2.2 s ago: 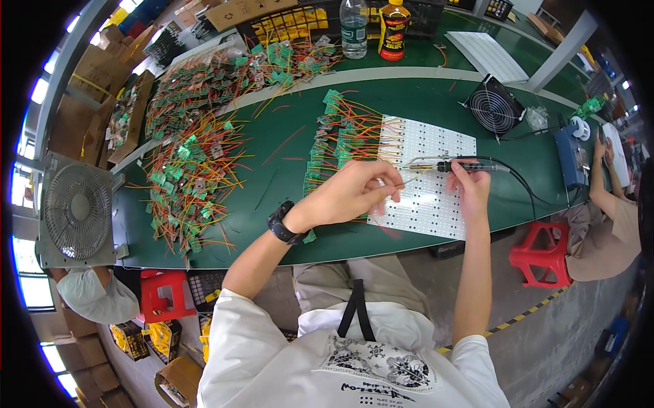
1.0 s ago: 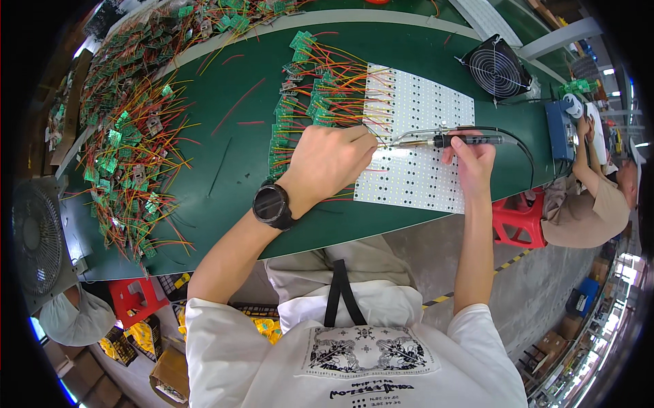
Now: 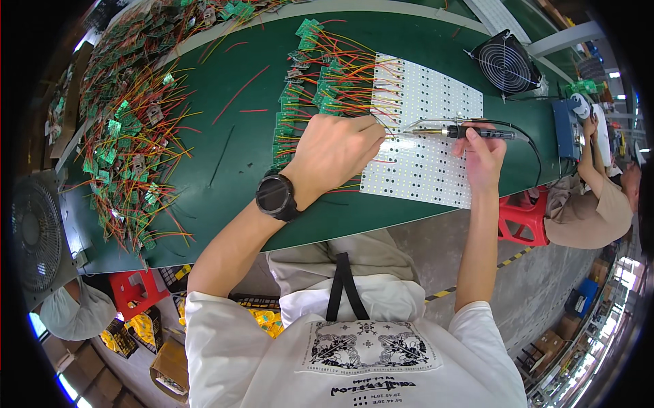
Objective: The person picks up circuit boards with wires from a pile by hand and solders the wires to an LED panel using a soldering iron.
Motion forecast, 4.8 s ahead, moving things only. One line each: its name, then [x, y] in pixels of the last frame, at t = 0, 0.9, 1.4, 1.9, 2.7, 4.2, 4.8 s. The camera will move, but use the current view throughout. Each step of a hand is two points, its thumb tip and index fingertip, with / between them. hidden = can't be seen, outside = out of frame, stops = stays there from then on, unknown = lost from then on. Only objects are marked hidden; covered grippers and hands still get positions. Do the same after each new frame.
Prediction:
soldering iron: [465, 132] [471, 127] [478, 114] [464, 142] [462, 142] [464, 136] [464, 131]
left hand: [379, 141]/[375, 137] [394, 174]/[372, 164] [383, 151]/[382, 145] [379, 146]/[378, 143] [377, 146]/[376, 141] [407, 165]/[416, 157] outside
right hand: [469, 132]/[465, 124] [472, 125]/[467, 119] [484, 113]/[480, 108] [466, 143]/[463, 134] [463, 143]/[461, 134] [469, 135]/[465, 128] [470, 130]/[464, 122]

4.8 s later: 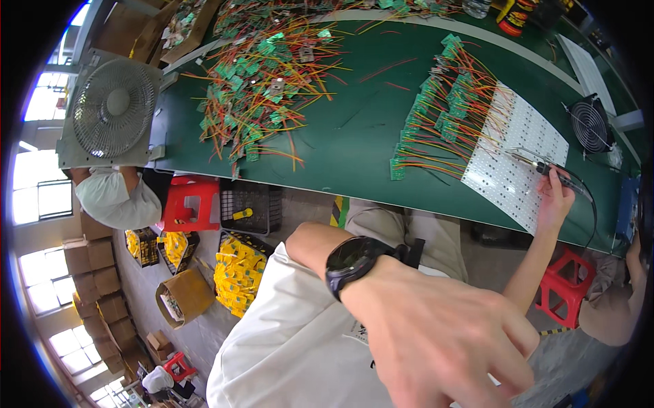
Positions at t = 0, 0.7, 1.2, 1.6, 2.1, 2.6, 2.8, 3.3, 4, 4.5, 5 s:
green circuit board with wires: hidden hidden [255, 164] [290, 182] [316, 169] [472, 170] [466, 167] hidden hidden hidden hidden
left hand: outside/[455, 387] [253, 155]/[254, 141] [256, 154]/[252, 157] [288, 171]/[286, 166] [305, 155]/[308, 147] [497, 151]/[503, 146] [493, 156]/[497, 153] [483, 167]/[487, 162] [478, 158]/[479, 155] stops

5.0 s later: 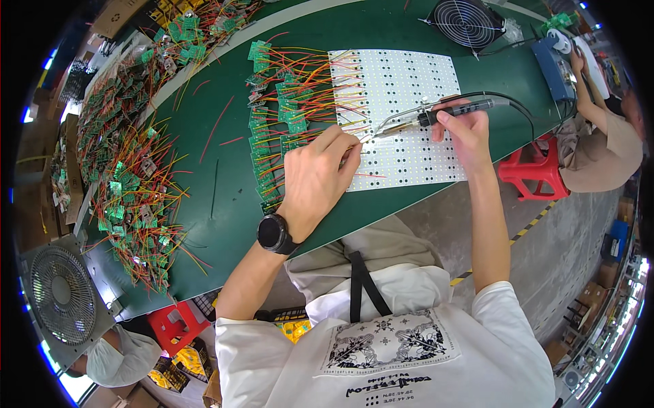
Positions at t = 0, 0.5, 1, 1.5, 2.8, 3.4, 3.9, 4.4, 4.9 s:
left hand: [355, 149]/[351, 146] [355, 149]/[351, 147] [355, 149]/[351, 147] [361, 152]/[357, 146] [355, 147]/[349, 146] [354, 146]/[348, 144] [355, 147]/[349, 145] [357, 145]/[351, 144] [254, 183]/[246, 182]

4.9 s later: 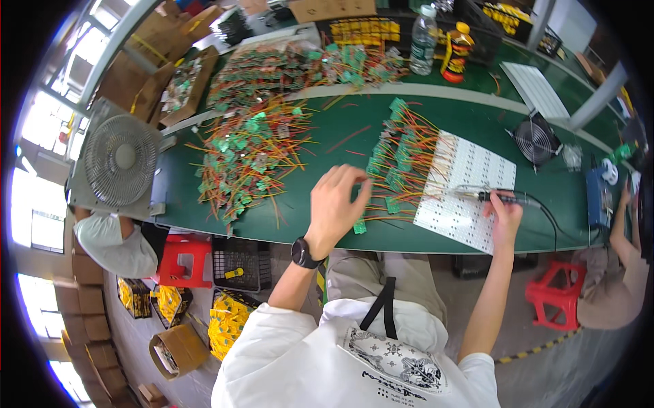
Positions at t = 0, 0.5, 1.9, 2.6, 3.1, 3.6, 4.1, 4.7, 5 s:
soldering iron: [493, 197] [493, 195] [491, 195] [495, 198] [495, 197] [495, 200] [496, 206] [490, 211] [490, 210]
green circuit board with wires: hidden hidden [276, 161] [363, 223] [416, 203] hidden hidden hidden hidden
left hand: [366, 184]/[363, 180] [261, 184]/[258, 173] [283, 153]/[280, 150] [377, 190]/[380, 181] [436, 188]/[437, 189] [428, 204]/[430, 200] stops
right hand: [493, 196]/[494, 192] [493, 193]/[493, 190] [491, 192]/[491, 191] [495, 195]/[494, 193] [496, 196]/[496, 193] [497, 199]/[496, 194] [499, 205]/[501, 198] [491, 211]/[492, 204] [490, 210]/[491, 203]

